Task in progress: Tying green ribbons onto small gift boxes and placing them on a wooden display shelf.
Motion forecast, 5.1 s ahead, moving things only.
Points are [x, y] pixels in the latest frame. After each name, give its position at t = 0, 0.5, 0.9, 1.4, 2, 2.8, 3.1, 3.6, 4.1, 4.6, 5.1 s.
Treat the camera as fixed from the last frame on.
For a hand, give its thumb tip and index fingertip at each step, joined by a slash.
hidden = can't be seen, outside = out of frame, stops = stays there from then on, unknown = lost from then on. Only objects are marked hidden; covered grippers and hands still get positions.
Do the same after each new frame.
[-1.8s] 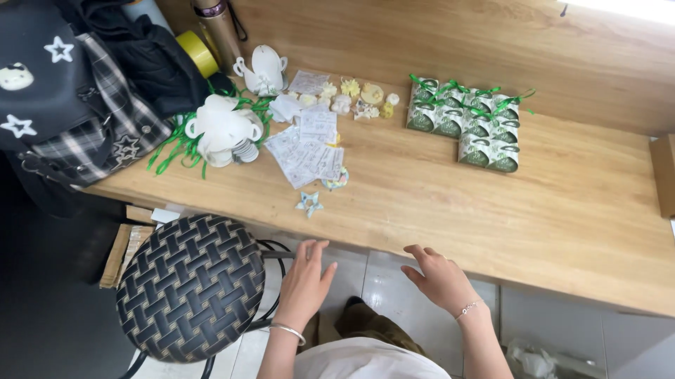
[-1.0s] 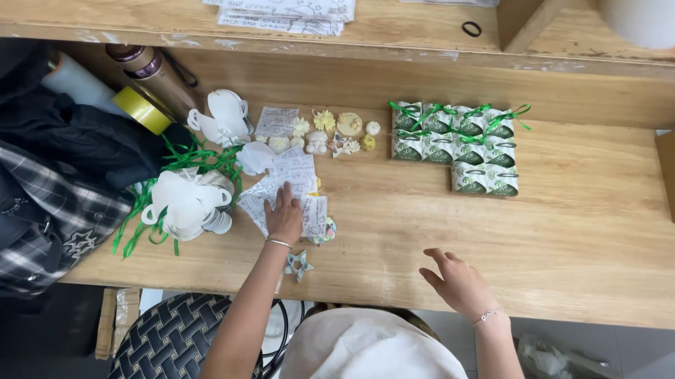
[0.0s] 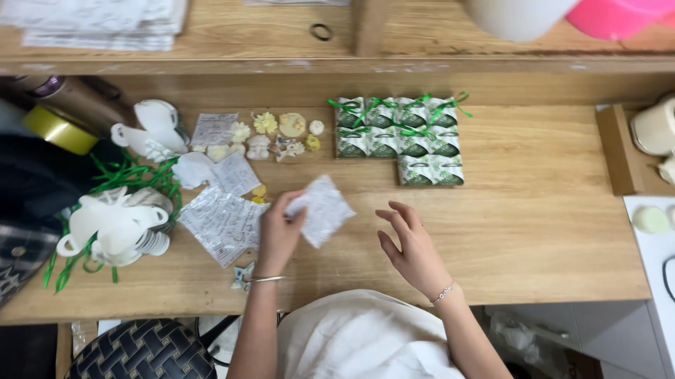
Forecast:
green and white leaf-print gift box: [416, 171] [416, 171] [410, 173] [335, 222] [342, 221] [342, 221] [342, 221] [342, 221] [338, 224] stops
green satin ribbon: hidden hidden hidden hidden hidden [150, 174] [282, 182] [353, 249] [344, 256] [332, 252] [333, 254]
small printed plastic bag: [321, 211] [230, 187] stops
left hand: [306, 209]/[302, 193] [260, 226]/[232, 209] [298, 254]/[284, 236] [264, 245]/[262, 237] [204, 197]/[195, 185] [181, 170]/[170, 155] [285, 183]/[277, 159] [358, 237]/[350, 223] [325, 215]/[324, 208] [339, 214]/[330, 218] [344, 218]/[330, 223]
right hand: [380, 234]/[380, 210] [417, 222]/[419, 203] [412, 181]/[410, 173] [346, 227]/[337, 224] [388, 254]/[383, 247] [377, 257]/[372, 251] [351, 231]/[350, 215] [370, 242]/[365, 243] [355, 235]/[357, 233] [340, 230]/[346, 233] [344, 238]/[340, 231]

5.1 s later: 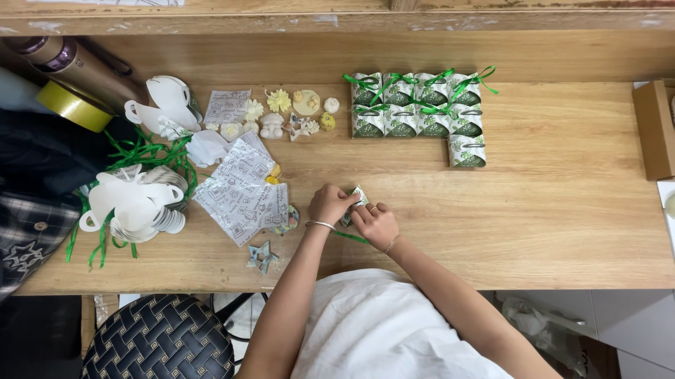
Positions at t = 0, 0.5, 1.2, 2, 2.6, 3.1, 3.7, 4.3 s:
green satin ribbon: [348, 234] [352, 211] [355, 217] [355, 203] [356, 196] [357, 188] [362, 185] [361, 191]
left hand: [359, 198]/[345, 203] [334, 166]/[331, 174] [319, 158]/[323, 166] [318, 168]/[318, 164] [343, 178]/[342, 177] [351, 181]/[349, 178] [367, 199]/[364, 167] [354, 198]/[352, 190]
right hand: [359, 218]/[355, 211] [355, 227]/[363, 220] [369, 226]/[374, 222] [375, 226]/[380, 226] [366, 202]/[360, 198] [365, 196]/[361, 187] [362, 195]/[358, 192] [361, 198]/[357, 194]

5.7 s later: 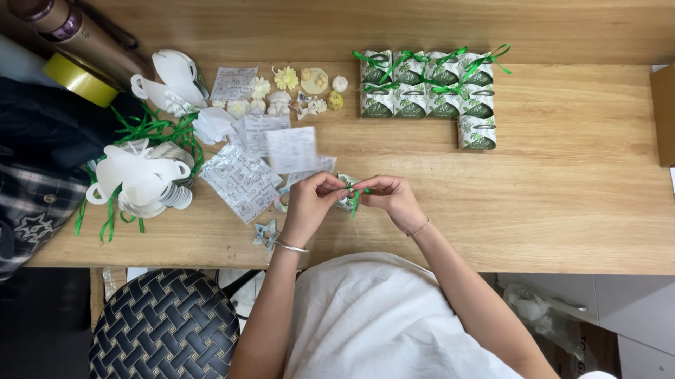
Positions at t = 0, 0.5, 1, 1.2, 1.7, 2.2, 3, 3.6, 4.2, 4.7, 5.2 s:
green satin ribbon: [354, 195] [350, 194] [342, 200] [345, 204] [342, 200] [339, 202] [346, 193] [347, 193] [350, 200] stops
left hand: [345, 192]/[343, 187] [317, 208]/[312, 205] [281, 231]/[276, 227] [278, 228]/[273, 225] [265, 224]/[262, 225] [324, 229]/[313, 200] [338, 193]/[337, 192] [341, 191]/[339, 188] [346, 208]/[342, 204] [345, 204]/[343, 200] [344, 202]/[343, 199]
right hand: [364, 197]/[357, 188] [375, 181]/[378, 184] [395, 176]/[399, 180] [403, 176]/[408, 181] [401, 178]/[407, 185] [368, 204]/[374, 185] [347, 202]/[352, 196] [352, 198]/[357, 195] [356, 210]/[356, 203] [355, 207]/[352, 195] [356, 209]/[356, 201]

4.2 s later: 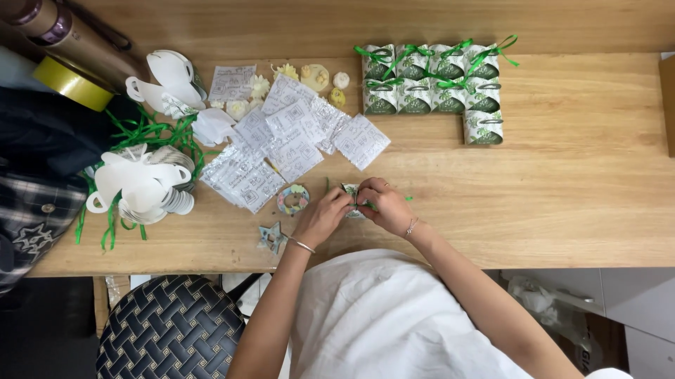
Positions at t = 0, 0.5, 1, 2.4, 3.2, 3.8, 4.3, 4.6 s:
green and white leaf-print gift box: [352, 200] [353, 202] [357, 204] [357, 192] [379, 177] [379, 185] stops
green satin ribbon: [355, 200] [356, 201] [358, 203] [358, 191] [376, 174] [382, 180] stops
left hand: [351, 208]/[347, 204] [350, 204]/[348, 200] [349, 203]/[349, 199] [344, 184]/[348, 193] [369, 190]/[376, 169] [377, 186]/[375, 170] stops
right hand: [362, 209]/[362, 203] [361, 207]/[357, 194] [362, 208]/[362, 200] [375, 191]/[373, 197] [399, 171]/[395, 175] [414, 173]/[411, 175] [412, 177]/[408, 180] [412, 179]/[410, 182]

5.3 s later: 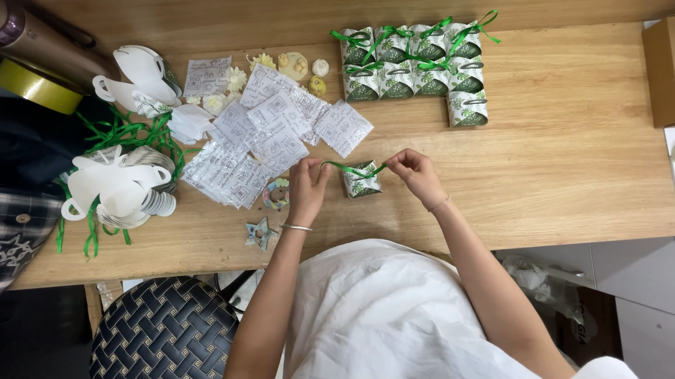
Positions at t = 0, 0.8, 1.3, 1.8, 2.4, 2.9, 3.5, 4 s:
green and white leaf-print gift box: [361, 179] [360, 200] [368, 186] [362, 187] [363, 183] [363, 184] [358, 173] [356, 172]
green satin ribbon: [359, 173] [362, 190] [368, 195] [363, 196] [361, 184] [362, 183] [363, 167] [367, 165]
left hand: [330, 166]/[320, 164] [358, 199]/[334, 184] [358, 197]/[374, 167] [365, 204]/[355, 193] [347, 181]/[341, 182] [344, 179]/[347, 190] [342, 175]/[350, 170] [348, 169]/[349, 162]
right hand: [392, 161]/[391, 164] [391, 202]/[390, 203] [368, 237]/[368, 231] [373, 190]/[374, 184] [380, 183]/[383, 182] [382, 185]/[381, 189] [385, 163]/[384, 168] [379, 161]/[374, 158]

